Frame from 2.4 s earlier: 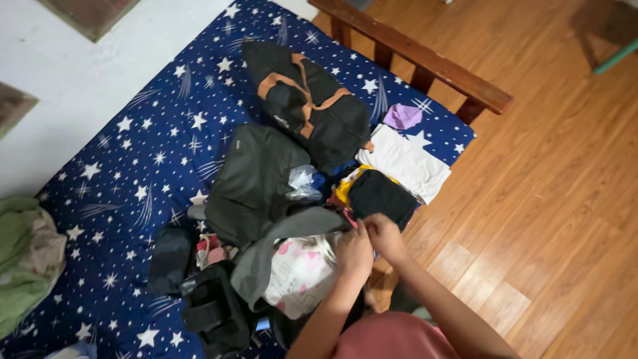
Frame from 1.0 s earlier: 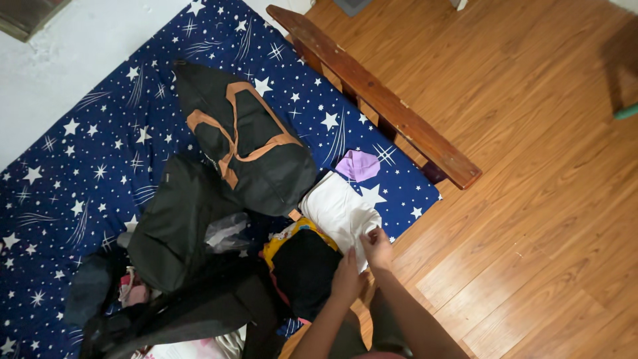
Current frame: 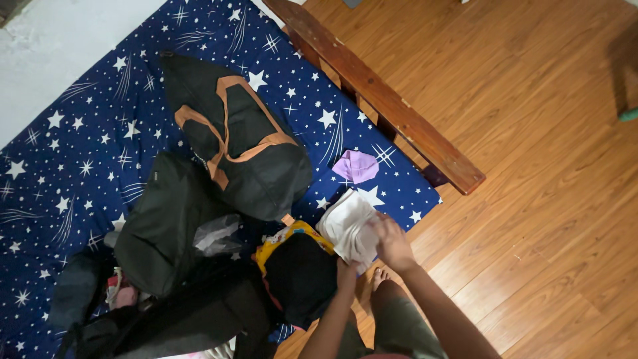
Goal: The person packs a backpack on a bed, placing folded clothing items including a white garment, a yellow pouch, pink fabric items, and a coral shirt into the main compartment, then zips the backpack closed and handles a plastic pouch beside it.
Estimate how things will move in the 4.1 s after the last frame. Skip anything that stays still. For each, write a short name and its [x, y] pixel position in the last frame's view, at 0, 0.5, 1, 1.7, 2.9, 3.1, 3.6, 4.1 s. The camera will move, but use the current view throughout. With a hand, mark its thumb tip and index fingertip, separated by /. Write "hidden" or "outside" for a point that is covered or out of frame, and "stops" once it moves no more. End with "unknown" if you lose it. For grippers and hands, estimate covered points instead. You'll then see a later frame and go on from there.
white folded garment: [351, 227] [358, 231] [354, 275] outside [204, 351] [202, 345] outside [224, 355]
black backpack with gray flap: [189, 319] [189, 319] [189, 319] [189, 319] [189, 319] [189, 319] [217, 336] [212, 343]
white and pink printed plastic pack: [204, 353] [204, 353] [204, 353] [204, 353] outside outside outside outside
left hand: [359, 257]/[351, 246] [354, 253]/[343, 245] [320, 259]/[346, 248] [226, 340]/[253, 322] outside/[175, 352] outside/[166, 351] outside/[174, 347] [221, 344]/[221, 322]
right hand: [379, 240]/[377, 218] [372, 258]/[362, 240] [353, 265]/[352, 251] outside [207, 335]/[224, 322] [209, 334]/[222, 321] outside/[260, 342] outside

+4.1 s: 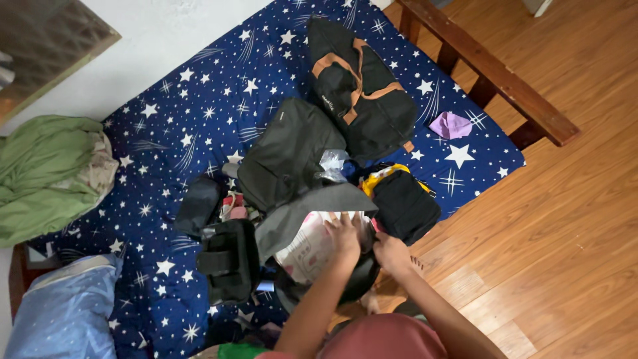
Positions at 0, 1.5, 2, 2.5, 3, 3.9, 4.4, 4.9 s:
white folded garment: [365, 229] hidden hidden hidden hidden hidden hidden [349, 235]
left hand: [354, 228]/[355, 211] [354, 219]/[357, 201] [319, 246]/[308, 224] [310, 245]/[304, 223] [333, 241]/[314, 218] [340, 205]/[334, 222] [291, 257]/[287, 253] [273, 280]/[266, 274]
right hand: [378, 242]/[377, 240] [358, 213]/[367, 218] [319, 232]/[307, 213] [326, 224]/[321, 214] [339, 239]/[328, 217] [331, 193]/[316, 194] [323, 219]/[313, 203] [305, 283]/[300, 261]

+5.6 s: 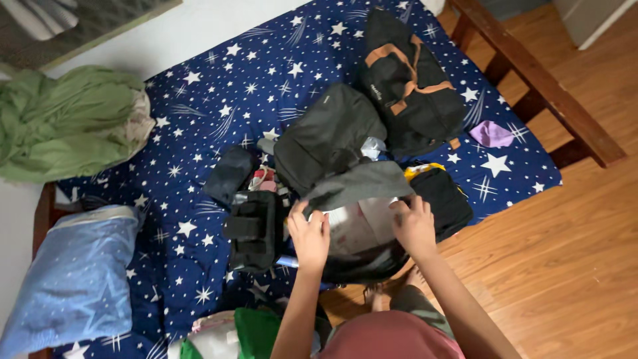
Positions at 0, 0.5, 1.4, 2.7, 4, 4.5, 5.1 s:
black folded garment: [443, 201] [443, 201] [448, 192] [449, 196] [464, 199] [444, 192] [452, 185]
left hand: [327, 217]/[321, 216] [417, 221]/[426, 210] [436, 221]/[434, 216] [435, 218]/[431, 208] [447, 179]/[443, 170] [466, 182]/[462, 177] [472, 155]/[455, 153]
right hand: [398, 217]/[394, 207] [454, 213]/[451, 208] [424, 209]/[435, 184] [425, 219]/[441, 192] [515, 215]/[500, 209] [465, 217]/[469, 197] [511, 217]/[505, 211]

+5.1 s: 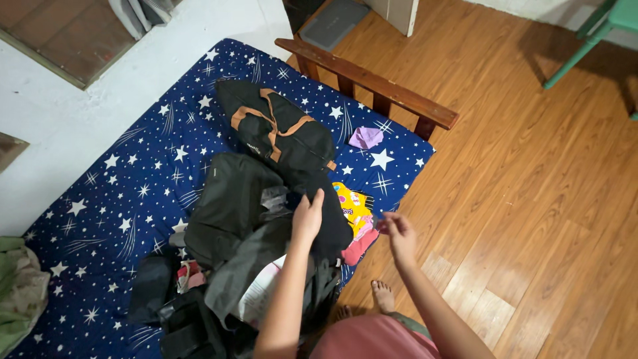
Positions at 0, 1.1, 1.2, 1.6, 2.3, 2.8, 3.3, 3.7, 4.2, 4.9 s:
black folded garment: [327, 217] [363, 212] [360, 213] [374, 217] [363, 219] [365, 238] [346, 254] [293, 270] [270, 300] [276, 305]
black backpack with gray flap: [271, 282] [271, 282] [271, 282] [271, 282] [271, 282] [271, 282] [271, 282] [268, 306] stops
left hand: [323, 189]/[316, 189] [339, 232]/[335, 216] [334, 228]/[330, 215] [316, 221]/[326, 219] [336, 221]/[350, 217] [325, 229]/[336, 224] [309, 259]/[303, 239] [235, 269]/[245, 267] [214, 281]/[226, 279] [241, 294]/[239, 295]
right hand: [388, 217]/[383, 212] [380, 223]/[376, 212] [382, 219]/[376, 213] [395, 205]/[379, 200] [373, 228]/[367, 219] [397, 224]/[372, 224] [376, 251]/[361, 241] [325, 280]/[307, 259] [280, 294]/[265, 273] [279, 278]/[274, 259]

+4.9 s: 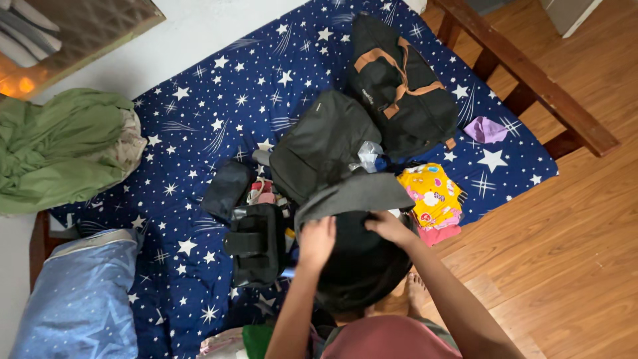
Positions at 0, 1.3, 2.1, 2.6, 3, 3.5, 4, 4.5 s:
black folded garment: [355, 246] [365, 239] [373, 234] [360, 238] stops
yellow cartoon-print garment: [432, 194] [432, 194] [432, 194] [432, 194] [436, 182] [433, 188] [447, 187] [476, 198]
left hand: [332, 222]/[328, 222] [369, 230]/[351, 198] [360, 231]/[365, 205] [469, 234]/[465, 220] [432, 185]/[422, 173] [426, 170]/[416, 170] [438, 174]/[435, 162] [472, 192]/[479, 169]
right hand: [366, 224]/[366, 206] [367, 296]/[358, 260] [364, 259]/[373, 257] [484, 214]/[480, 212] [475, 209]/[472, 206] [484, 209]/[480, 207] [491, 194]/[486, 192] [519, 171]/[502, 167]

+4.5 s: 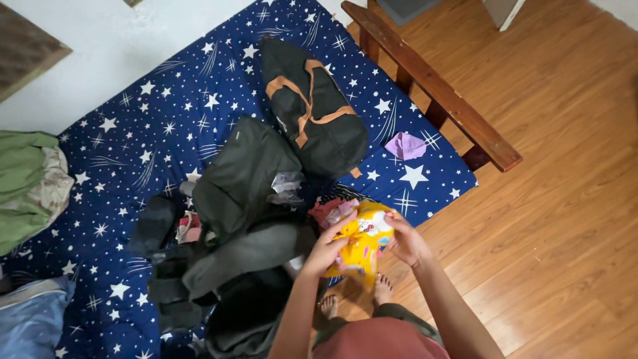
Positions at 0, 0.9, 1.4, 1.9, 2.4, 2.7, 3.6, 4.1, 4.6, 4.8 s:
yellow cartoon-print garment: [363, 239] [367, 285] [340, 291] [361, 277] [378, 274] [375, 283] [341, 318] [291, 296] [258, 296] [257, 285]
left hand: [347, 242]/[353, 217] [327, 304]/[343, 262] [311, 293]/[320, 264] [320, 254]/[324, 246] [342, 265]/[342, 254] [341, 287]/[351, 271] [323, 301]/[331, 288] [255, 329]/[256, 301] [223, 312]/[226, 291] [226, 298]/[223, 282]
right hand: [389, 216]/[378, 210] [397, 278]/[372, 263] [381, 291]/[374, 276] [384, 290]/[394, 274] [421, 288]/[426, 279] [421, 281]/[426, 278] [367, 336]/[357, 317] [335, 270]/[309, 272] [278, 285]/[272, 268] [277, 273]/[274, 251]

